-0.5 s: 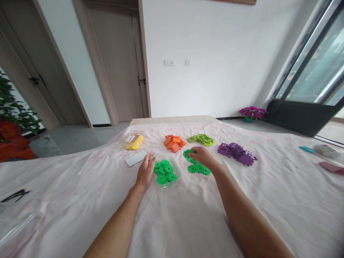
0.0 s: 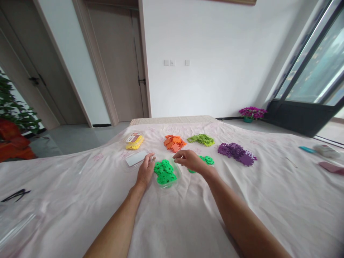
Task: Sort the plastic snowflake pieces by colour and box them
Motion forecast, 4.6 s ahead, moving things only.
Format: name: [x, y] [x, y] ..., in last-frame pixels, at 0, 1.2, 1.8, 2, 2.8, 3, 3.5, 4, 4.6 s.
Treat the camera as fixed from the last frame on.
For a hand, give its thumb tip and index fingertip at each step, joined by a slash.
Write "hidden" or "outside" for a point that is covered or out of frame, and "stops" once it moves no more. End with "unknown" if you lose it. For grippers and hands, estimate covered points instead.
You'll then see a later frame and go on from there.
right hand: [176, 161]/[174, 161] [182, 156]/[183, 156] [180, 155]/[177, 148] [193, 151]/[190, 146] [198, 151]/[197, 153] [202, 156]/[200, 158] [204, 173]/[200, 164] [200, 170]/[197, 164] [171, 162]/[170, 156]

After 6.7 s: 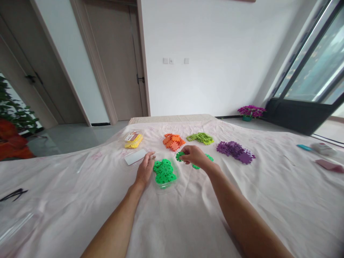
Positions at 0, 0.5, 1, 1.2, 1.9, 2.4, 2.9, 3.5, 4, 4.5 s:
green snowflake piece: hidden hidden [196, 165] [196, 165] [187, 156] hidden hidden hidden hidden hidden
green snowflake piece: hidden hidden hidden hidden hidden hidden [195, 160] [194, 157] [172, 154] hidden
right hand: [181, 158]/[183, 158] [173, 157]/[170, 150] [199, 161]/[198, 158] [198, 166]/[199, 159] [188, 158]/[189, 157] [178, 156]/[176, 150] [198, 157]/[196, 151] [195, 159]/[195, 157] [172, 156]/[170, 154] [194, 153]/[192, 148]

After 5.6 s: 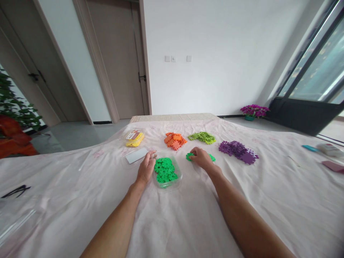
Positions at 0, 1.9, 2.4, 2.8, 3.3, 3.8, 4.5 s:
green snowflake pieces: [211, 158] [209, 157] [179, 155] hidden hidden hidden hidden
green snowflake piece: hidden [205, 161] [205, 161] [204, 161] [204, 162] [181, 153] hidden
left hand: [154, 159]/[155, 152] [154, 159]/[156, 152] [154, 158]/[156, 152] [154, 159]/[155, 152] [154, 159]/[156, 152] [152, 156]/[154, 151] [140, 162]/[136, 157]
right hand: [191, 157]/[191, 155] [208, 158]/[212, 158] [177, 155]/[181, 155] [192, 157]/[191, 154] [204, 163]/[204, 159] [181, 152]/[180, 154] [182, 163]/[179, 163]

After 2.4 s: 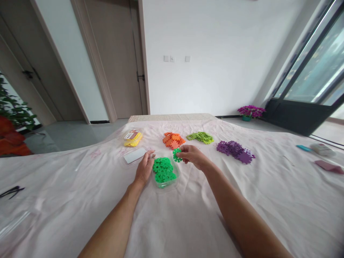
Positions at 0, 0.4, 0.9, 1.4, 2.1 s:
green snowflake piece: [203, 161] [203, 161] [202, 161] [179, 152] hidden
left hand: [153, 158]/[154, 152] [153, 159]/[154, 152] [153, 159]/[154, 152] [150, 156]/[152, 151] [138, 161]/[134, 156]
right hand: [176, 155]/[179, 154] [191, 157]/[190, 153] [202, 163]/[202, 159] [180, 152]/[179, 153] [181, 163]/[177, 163]

